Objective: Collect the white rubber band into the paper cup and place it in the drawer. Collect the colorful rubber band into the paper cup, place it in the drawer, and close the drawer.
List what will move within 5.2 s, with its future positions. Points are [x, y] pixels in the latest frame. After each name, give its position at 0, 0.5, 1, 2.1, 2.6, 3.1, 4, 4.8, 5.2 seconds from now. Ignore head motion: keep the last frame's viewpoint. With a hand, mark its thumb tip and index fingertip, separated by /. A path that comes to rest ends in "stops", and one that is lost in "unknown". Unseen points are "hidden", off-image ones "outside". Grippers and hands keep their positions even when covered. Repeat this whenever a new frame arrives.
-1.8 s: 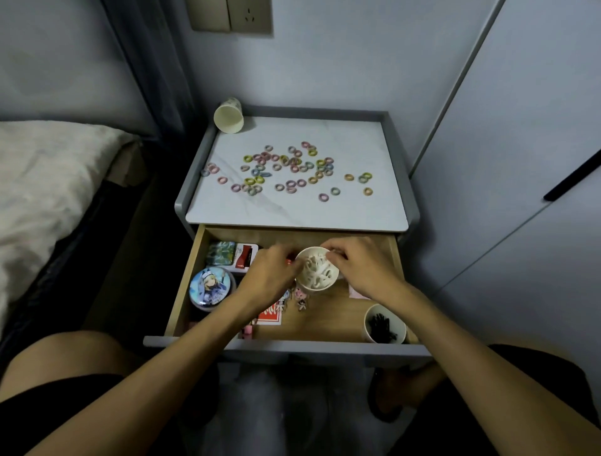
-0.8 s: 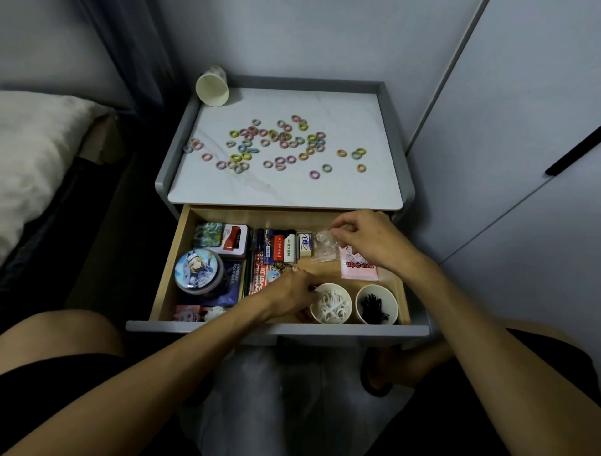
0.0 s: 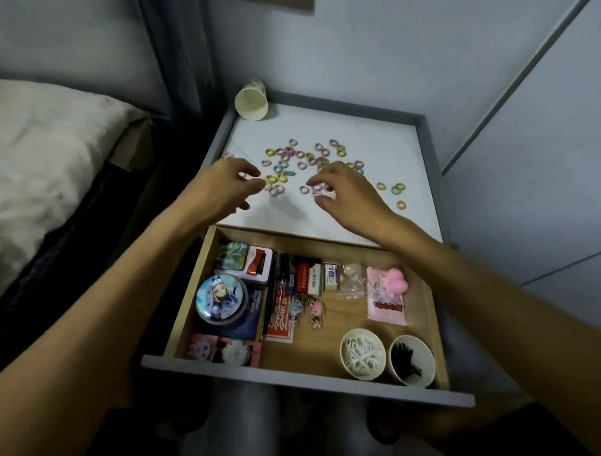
paper cup for colorful rubber bands: [252, 101] [244, 100] [277, 154] [317, 195] [318, 194] [317, 187] [293, 168] [303, 180] [303, 178]
left hand: [260, 178]/[255, 173] [226, 159]/[218, 155] [276, 191]/[258, 128] [324, 226]/[317, 168] [326, 227]/[318, 172] [329, 222]/[313, 157] [314, 196]/[289, 138] [322, 208]/[297, 150] [322, 204]/[298, 148]
right hand: [313, 193]/[304, 177] [262, 119]/[258, 95] [308, 156]/[292, 142] [396, 203]/[391, 203] [372, 181]/[368, 175] [328, 190]/[326, 183] [341, 176]/[344, 173] [343, 166]/[341, 162] [336, 206]/[339, 186]

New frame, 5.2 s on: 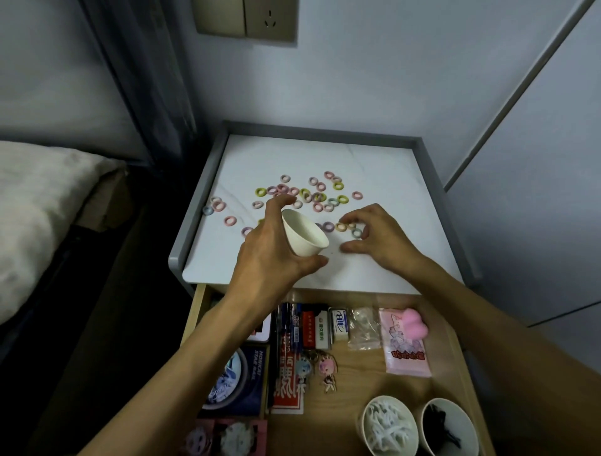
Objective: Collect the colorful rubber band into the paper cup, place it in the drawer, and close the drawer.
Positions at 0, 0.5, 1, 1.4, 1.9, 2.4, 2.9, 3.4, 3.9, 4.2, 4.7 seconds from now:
paper cup for colorful rubber bands: [303, 234] [303, 236] [304, 236] [296, 229] [276, 211] [276, 214] [282, 220] [283, 217] [279, 218] [279, 221] [273, 220]
bunch of colorful rubber bands: [308, 197] [308, 197] [308, 197] [308, 197] [308, 198] [317, 214] [309, 216] [317, 222] [301, 207] [302, 220] [301, 213]
left hand: [327, 259]/[293, 195] [327, 261]/[293, 199] [326, 263]/[295, 199] [321, 254]/[285, 190] [303, 233]/[264, 176] [304, 238]/[267, 180] [308, 242]/[272, 185] [309, 239]/[274, 184] [306, 241]/[270, 185] [307, 239]/[272, 184] [299, 244]/[262, 187]
right hand: [340, 249]/[341, 225] [359, 237]/[353, 236] [328, 227]/[320, 212] [341, 196]/[330, 187] [311, 184]/[311, 178] [318, 195]/[312, 191] [315, 193]/[303, 181] [314, 214]/[310, 213] [304, 171]/[302, 168] [285, 208]/[269, 196] [315, 240]/[314, 228]

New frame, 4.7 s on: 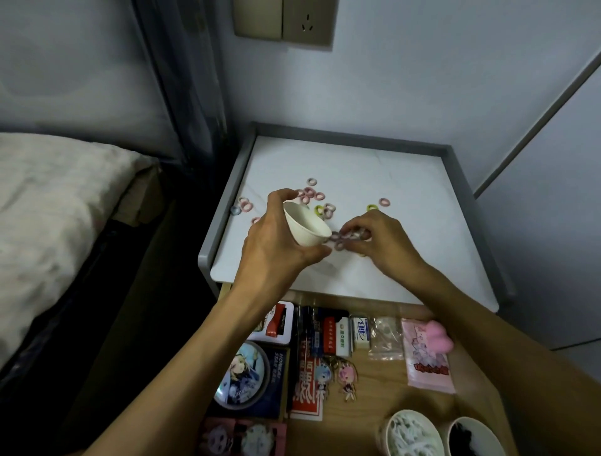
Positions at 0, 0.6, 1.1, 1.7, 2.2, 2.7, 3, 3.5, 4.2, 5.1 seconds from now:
paper cup for colorful rubber bands: [306, 225] [316, 229] [306, 220] [294, 213] [294, 215] [299, 219] [300, 218] [276, 208] [244, 206] [231, 191]
bunch of colorful rubber bands: [329, 218] [321, 204] [313, 201] [313, 201] [313, 201] [313, 201] [296, 205] [286, 210] stops
left hand: [331, 250]/[296, 191] [340, 252]/[308, 194] [331, 243]/[296, 187] [324, 236]/[283, 179] [323, 238]/[284, 180] [325, 241]/[289, 184] [332, 241]/[291, 179] [305, 229]/[260, 172] [277, 225]/[231, 171] [260, 211]/[217, 159]
right hand: [342, 246]/[341, 234] [347, 206]/[347, 195] [367, 195]/[362, 188] [326, 239]/[329, 230] [342, 241]/[339, 239] [339, 212]/[337, 206] [294, 214]/[278, 210] [321, 189]/[318, 183] [330, 209]/[323, 208] [293, 208]/[286, 197]

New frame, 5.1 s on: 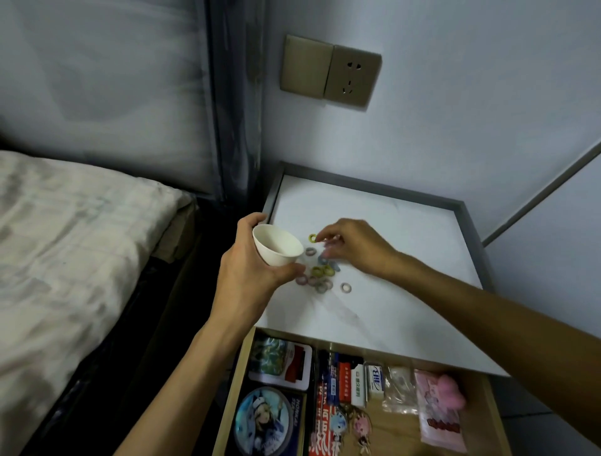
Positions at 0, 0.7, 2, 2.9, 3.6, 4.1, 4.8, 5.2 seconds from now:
paper cup for colorful rubber bands: [277, 245] [271, 246] [273, 240] [262, 232] [260, 231] [260, 232] [276, 239] [276, 236]
bunch of colorful rubber bands: [320, 269] [320, 269] [320, 269] [320, 269] [320, 269] [263, 235] [279, 242] [278, 238]
left hand: [304, 267]/[267, 214] [300, 265]/[261, 213] [299, 263]/[262, 210] [292, 250]/[251, 200] [290, 247]/[248, 197] [291, 248]/[248, 201] [304, 259]/[269, 209] [305, 257]/[265, 204]
right hand: [323, 257]/[317, 245] [332, 260]/[323, 256] [332, 242]/[330, 241] [316, 227]/[314, 219] [315, 256]/[306, 254] [302, 281]/[297, 281] [285, 231]/[276, 223] [332, 241]/[329, 229]

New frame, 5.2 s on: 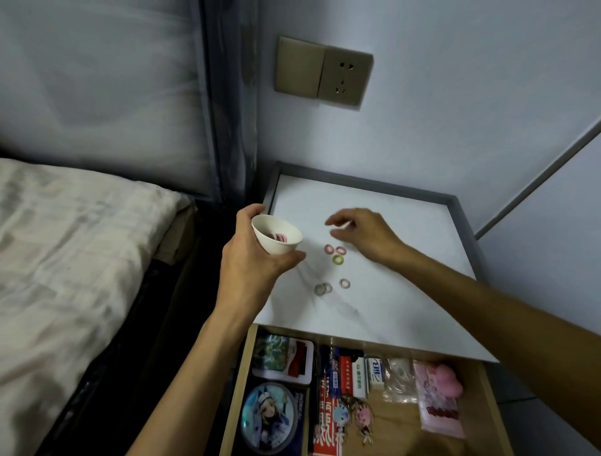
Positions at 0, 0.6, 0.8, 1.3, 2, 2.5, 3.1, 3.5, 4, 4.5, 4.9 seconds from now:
paper cup for colorful rubber bands: [276, 235] [265, 234] [273, 239] [238, 223] [253, 235] [230, 224] [226, 222] [227, 223] [233, 226] [279, 240] [322, 263]
bunch of colorful rubber bands: [278, 237] [267, 236] [276, 235] [241, 225] [257, 238] [232, 227] [229, 225] [230, 226] [237, 228] [280, 245] [323, 265]
left hand: [304, 254]/[264, 204] [294, 251]/[255, 205] [304, 258]/[267, 207] [272, 238]/[226, 194] [287, 251]/[245, 204] [268, 243]/[224, 202] [262, 238]/[219, 200] [263, 238]/[219, 200] [266, 240]/[225, 202] [305, 264]/[275, 215] [344, 288]/[316, 230]
right hand: [330, 238]/[326, 227] [317, 241]/[314, 238] [278, 238]/[266, 231] [318, 289]/[325, 275] [299, 228]/[295, 223] [289, 229]/[286, 220] [261, 265]/[258, 256] [277, 248]/[274, 252] [279, 272]/[278, 268] [298, 219]/[294, 214] [324, 246]/[308, 241]

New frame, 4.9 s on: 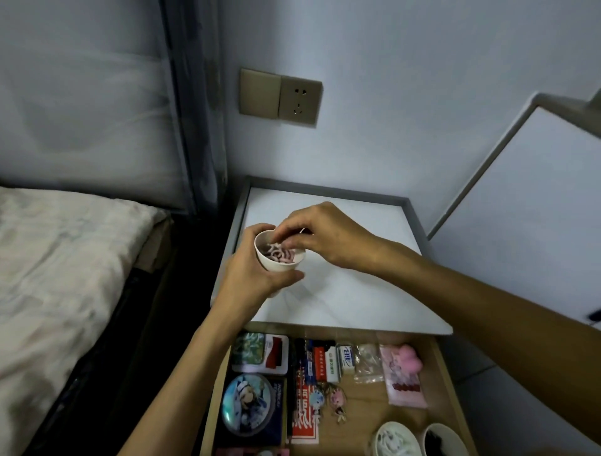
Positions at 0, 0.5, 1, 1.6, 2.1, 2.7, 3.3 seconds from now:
paper cup for colorful rubber bands: [279, 251] [330, 308] [360, 394] outside outside outside hidden
wooden drawer with gray front: [338, 393] [338, 393] [338, 393] [338, 393] [333, 398] [334, 360] [331, 336]
bunch of colorful rubber bands: [281, 253] [329, 311] [360, 398] outside outside outside hidden
left hand: [304, 275]/[278, 229] [350, 336]/[325, 279] [345, 367]/[337, 371] [344, 421]/[335, 430] [334, 391]/[327, 392] [320, 341]/[311, 341] [316, 334]/[309, 336]
right hand: [285, 242]/[271, 238] [337, 289]/[334, 277] [362, 368]/[353, 371] [378, 380]/[368, 374] outside [358, 410]/[362, 390] [349, 340]/[361, 322]

